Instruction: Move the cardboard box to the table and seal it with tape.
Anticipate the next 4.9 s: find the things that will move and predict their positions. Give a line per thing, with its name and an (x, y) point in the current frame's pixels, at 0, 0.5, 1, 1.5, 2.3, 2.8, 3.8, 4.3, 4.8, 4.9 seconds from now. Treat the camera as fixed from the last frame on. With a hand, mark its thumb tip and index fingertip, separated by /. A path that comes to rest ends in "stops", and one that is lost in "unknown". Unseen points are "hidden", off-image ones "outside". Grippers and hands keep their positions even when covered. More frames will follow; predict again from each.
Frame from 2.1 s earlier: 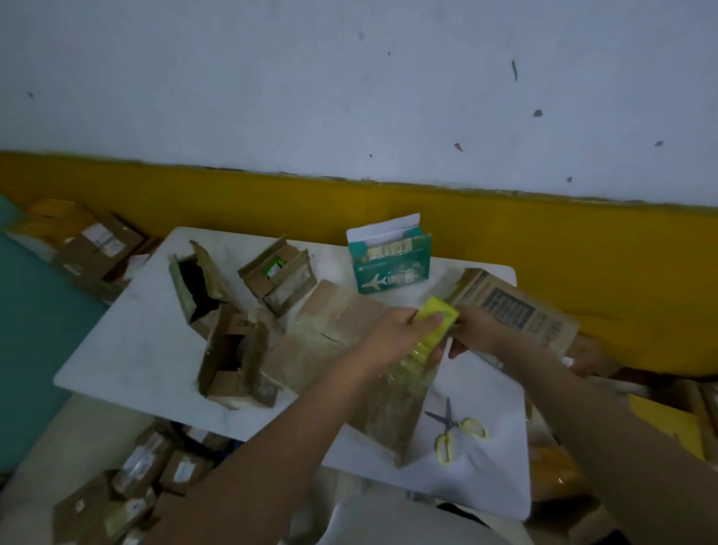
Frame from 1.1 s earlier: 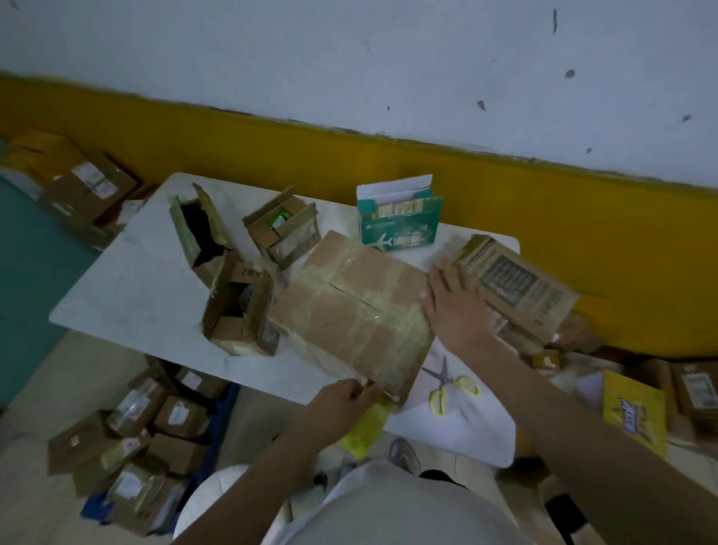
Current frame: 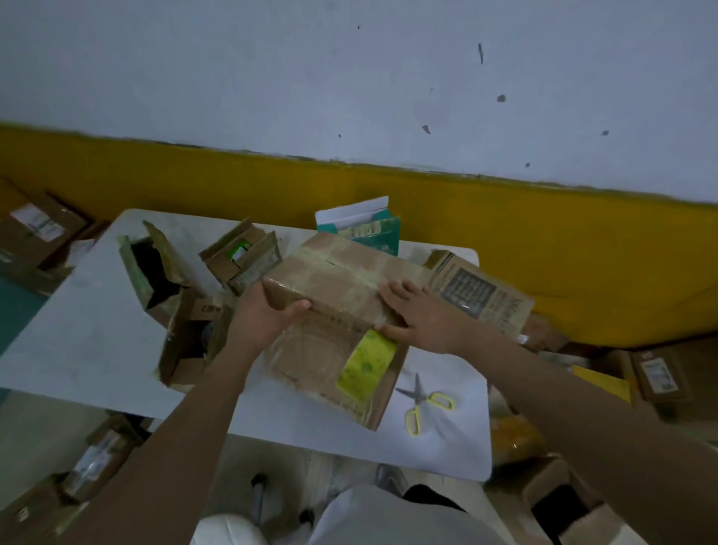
large Midea cardboard box: (342, 320) (336, 336) (330, 350) (323, 350) (327, 346) (325, 341) (330, 341) (320, 348) (306, 354) (307, 354)
yellow tape roll: (367, 365) (367, 365) (367, 365) (370, 338) (306, 461) (305, 468) (305, 468) (305, 468) (305, 468) (356, 309)
left hand: (309, 300)/(280, 288) (318, 270)/(270, 277) (328, 271)/(322, 278) (378, 315)/(371, 329) (328, 418)/(316, 442) (291, 396)/(286, 412) (281, 392)/(251, 359) (304, 305)/(260, 291) (325, 280)/(334, 278) (340, 275)/(349, 280)
right hand: (379, 323)/(381, 281) (386, 280)/(377, 273) (403, 290)/(397, 297) (404, 296)/(403, 303) (401, 306)/(404, 289) (324, 427)/(331, 369) (337, 421)/(386, 361) (380, 361)/(392, 361) (376, 321)/(387, 346) (377, 321)/(394, 345)

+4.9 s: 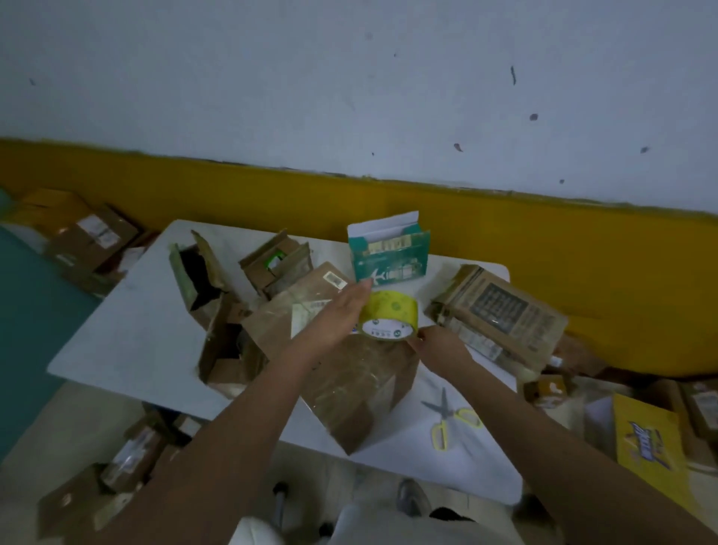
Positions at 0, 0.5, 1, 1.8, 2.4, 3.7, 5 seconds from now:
large Midea cardboard box: (337, 360) (336, 350) (336, 349) (355, 318) stops
yellow tape roll: (388, 316) (294, 418) (299, 448) (393, 401) (391, 401) (388, 413) (371, 424)
left hand: (374, 282)/(381, 288) (319, 372)/(287, 396) (321, 397)/(288, 422) (395, 370)/(395, 384) (395, 374)/(380, 377) (401, 389)/(396, 384) (383, 401)/(381, 397)
right hand: (406, 330)/(424, 354) (408, 328)/(421, 351) (409, 325)/(419, 350) (408, 366)/(390, 340) (454, 441)/(473, 424) (453, 426)/(461, 431) (451, 354)/(449, 341)

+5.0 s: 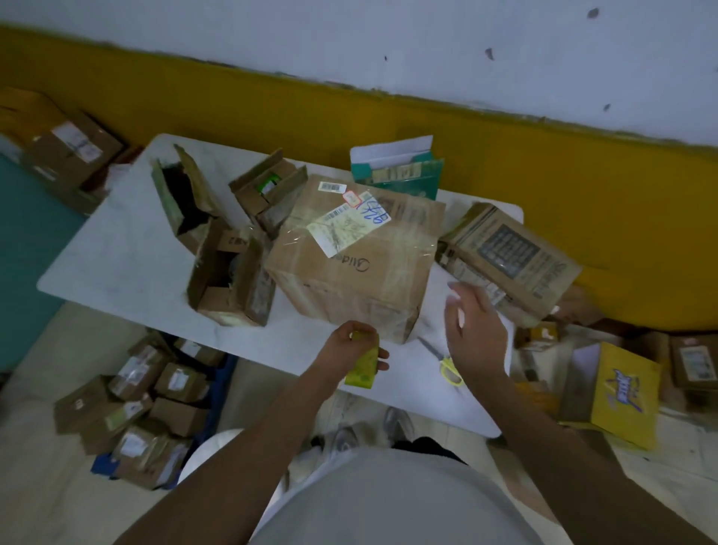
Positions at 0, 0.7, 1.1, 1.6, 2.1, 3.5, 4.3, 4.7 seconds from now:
large Midea cardboard box: (356, 256) (356, 256) (356, 256) (356, 256) (356, 256) (356, 256) (356, 253) (358, 242)
yellow tape roll: (362, 361) (345, 376) (368, 385) (390, 439) (403, 432) (408, 428) (408, 428) hidden
left hand: (376, 339)/(374, 335) (355, 364)/(364, 347) (382, 375)/(389, 353) (401, 428)/(391, 405) (413, 422)/(407, 414) (380, 389)/(359, 398) (358, 284)/(361, 242) (360, 247)/(375, 218)
right hand: (452, 297)/(452, 283) (363, 349)/(359, 313) (385, 341)/(382, 344) (402, 392)/(398, 394) (416, 393)/(412, 394) (417, 403)/(429, 373) (379, 288)/(395, 240) (385, 261)/(392, 232)

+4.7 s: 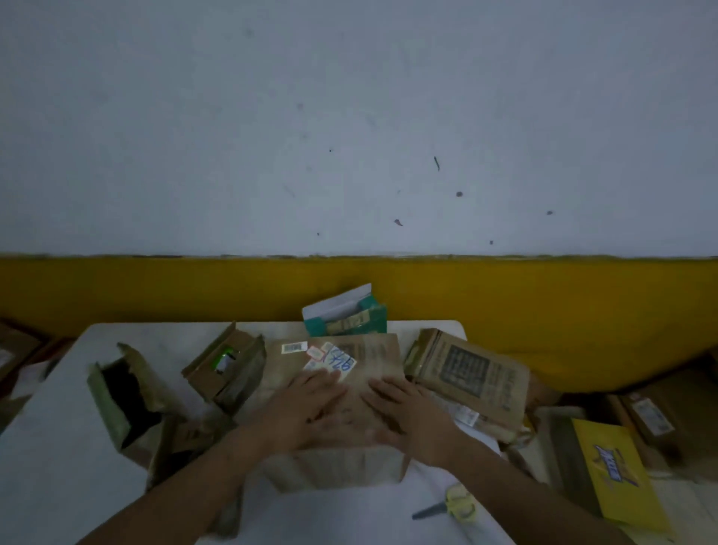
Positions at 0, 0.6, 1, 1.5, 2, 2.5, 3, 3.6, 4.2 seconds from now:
large Midea cardboard box: (333, 407) (335, 405) (335, 405) (342, 400) (339, 405) (252, 310) (0, 260) outside outside
left hand: (341, 420)/(345, 379) (310, 395)/(297, 380) (319, 390)/(293, 372) (318, 358)/(282, 336) (286, 383)/(292, 402) (139, 308)/(174, 313) outside outside outside
right hand: (368, 427)/(365, 390) (375, 395)/(385, 410) (380, 380)/(387, 398) (376, 346)/(386, 356) (393, 370)/(383, 379) (311, 243)/(303, 273) (37, 188)/(51, 215) (14, 248)/(27, 256) (42, 278)/(53, 265)

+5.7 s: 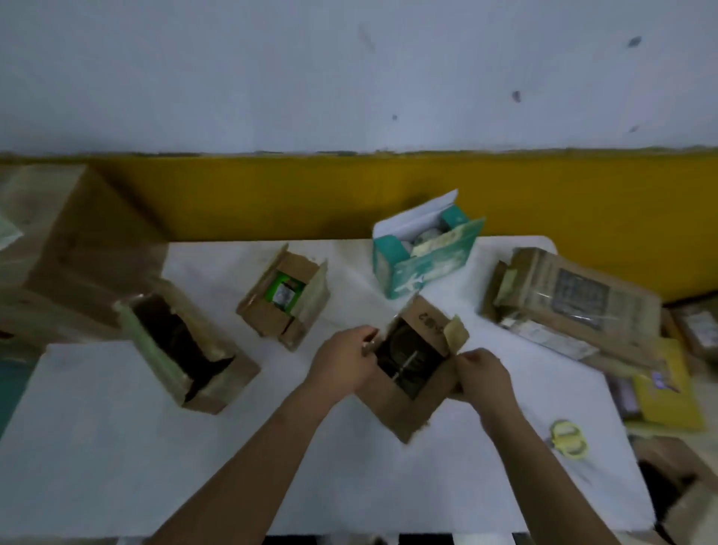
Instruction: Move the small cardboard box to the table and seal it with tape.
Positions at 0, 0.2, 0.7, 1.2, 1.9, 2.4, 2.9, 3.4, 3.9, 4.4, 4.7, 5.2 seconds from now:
yellow tape roll: hidden hidden hidden (538, 538) (538, 538) (535, 542) outside outside (407, 491) (426, 457) (435, 475) (440, 491)
small open cardboard box: (409, 365) (420, 361) (406, 338) (389, 362) (377, 393) (377, 393) (377, 393) (377, 393) (377, 393) (372, 377) (378, 384) (380, 387)
left hand: (370, 350)/(376, 350) (400, 325)/(410, 332) (413, 297)/(419, 274) (439, 378)/(429, 364) (481, 504)/(488, 505) outside/(513, 531) outside/(542, 527) outside/(501, 499) (414, 489)/(408, 475) (425, 388)/(418, 366) (428, 418)/(429, 410) (428, 444)/(420, 420)
right hand: (459, 362)/(450, 369) (453, 385)/(441, 381) (453, 352)/(464, 332) (446, 371)/(440, 365) outside/(571, 543) (551, 533)/(548, 529) (559, 535)/(556, 538) (511, 530)/(505, 527) (407, 469)/(405, 470) (450, 444)/(447, 432) (455, 456)/(452, 448) (455, 478)/(450, 455)

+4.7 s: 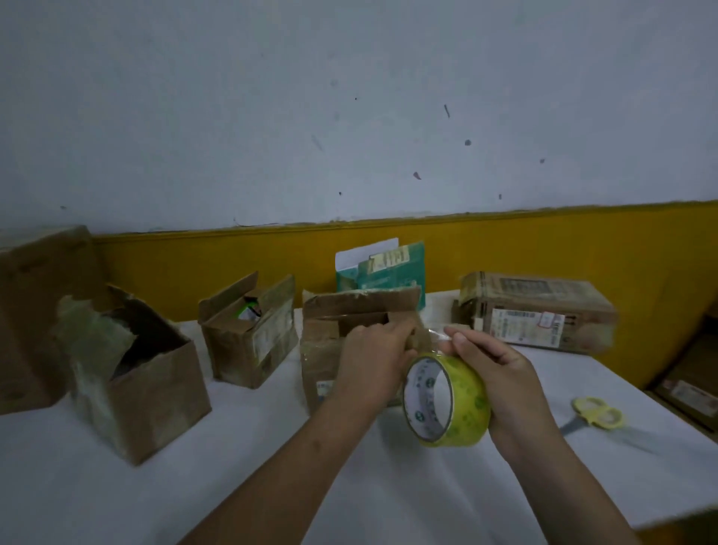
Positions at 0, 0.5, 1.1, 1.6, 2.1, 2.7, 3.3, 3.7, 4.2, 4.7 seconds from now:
yellow tape roll: (445, 400) (461, 431) (449, 422) (415, 400) (412, 395) (409, 390) (408, 399) (415, 396) (411, 387) (413, 402)
small open cardboard box: (359, 348) (362, 348) (359, 341) (357, 339) stops
left hand: (419, 349)/(416, 334) (424, 359)/(413, 368) (420, 369)/(399, 355) (403, 351)/(391, 353) (396, 331)/(377, 358) (399, 333)/(404, 337) (411, 350)/(406, 345) (408, 348)/(407, 350) (407, 341)/(388, 353) (400, 334)/(388, 352)
right hand: (453, 338)/(446, 330) (463, 368)/(452, 359) (441, 362)/(436, 359) (406, 347)/(403, 346) (401, 344)/(401, 343) (399, 338)/(401, 342) (426, 320)/(408, 315) (397, 327)/(389, 332) (404, 364)/(404, 396) (417, 374)/(407, 405)

